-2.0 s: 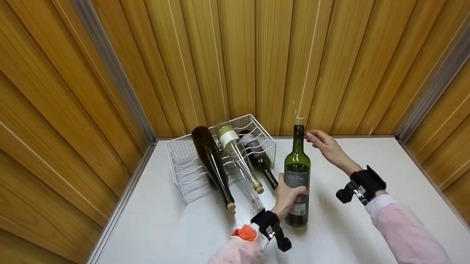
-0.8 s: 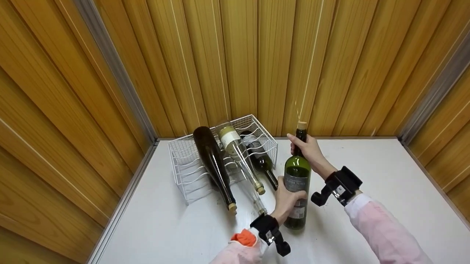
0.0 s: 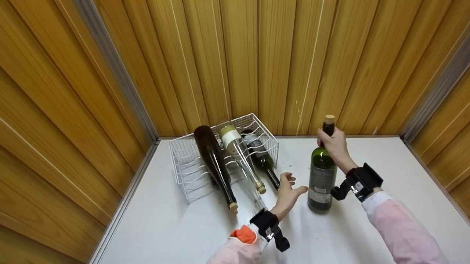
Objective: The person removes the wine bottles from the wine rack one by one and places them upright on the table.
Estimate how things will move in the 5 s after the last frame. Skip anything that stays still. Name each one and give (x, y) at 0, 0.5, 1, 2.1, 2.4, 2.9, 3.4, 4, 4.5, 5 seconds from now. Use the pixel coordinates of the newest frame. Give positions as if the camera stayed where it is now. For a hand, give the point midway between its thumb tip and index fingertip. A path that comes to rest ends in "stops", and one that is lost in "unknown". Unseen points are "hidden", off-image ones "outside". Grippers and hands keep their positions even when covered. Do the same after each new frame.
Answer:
green wine bottle with grey label: (323, 169) (338, 158) (340, 152) (351, 146) stops
left hand: (304, 184) (299, 187) (298, 190) (300, 191) (299, 190) (303, 188) (298, 161) (223, 140) (214, 147) (219, 154)
right hand: (323, 137) (345, 128) (350, 123) (361, 116) (374, 107) (324, 126) (305, 161) (307, 172) stops

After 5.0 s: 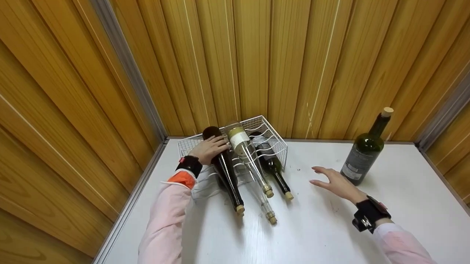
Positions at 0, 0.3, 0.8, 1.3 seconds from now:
tall brown wine bottle: (222, 164) (223, 164) (219, 162) (240, 146)
left hand: (227, 155) (227, 156) (220, 155) (236, 146)

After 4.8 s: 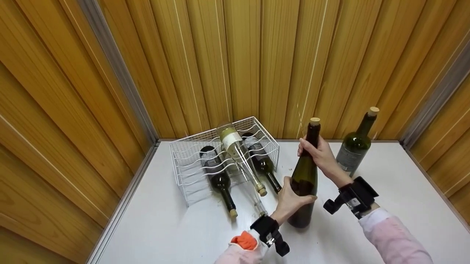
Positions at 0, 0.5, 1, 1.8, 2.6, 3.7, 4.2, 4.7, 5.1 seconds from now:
tall brown wine bottle: (305, 176) (314, 174) (326, 163) (326, 152) (327, 149) stops
left hand: (311, 192) (308, 186) (308, 196) (309, 201) (311, 203) (312, 207) (308, 204) (275, 169) (237, 147)
right hand: (306, 144) (318, 142) (332, 132) (335, 124) (338, 119) (314, 128) (292, 176) (301, 194) (303, 198)

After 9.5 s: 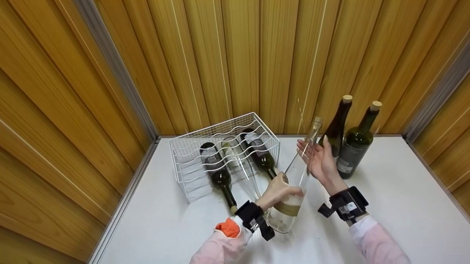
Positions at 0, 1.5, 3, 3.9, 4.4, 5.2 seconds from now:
clear wine bottle with white and gold label: (295, 180) (301, 187) (353, 176) (365, 166) stops
left hand: (300, 190) (307, 196) (290, 191) stops
right hand: (319, 141) (309, 143) (364, 137) (378, 133) stops

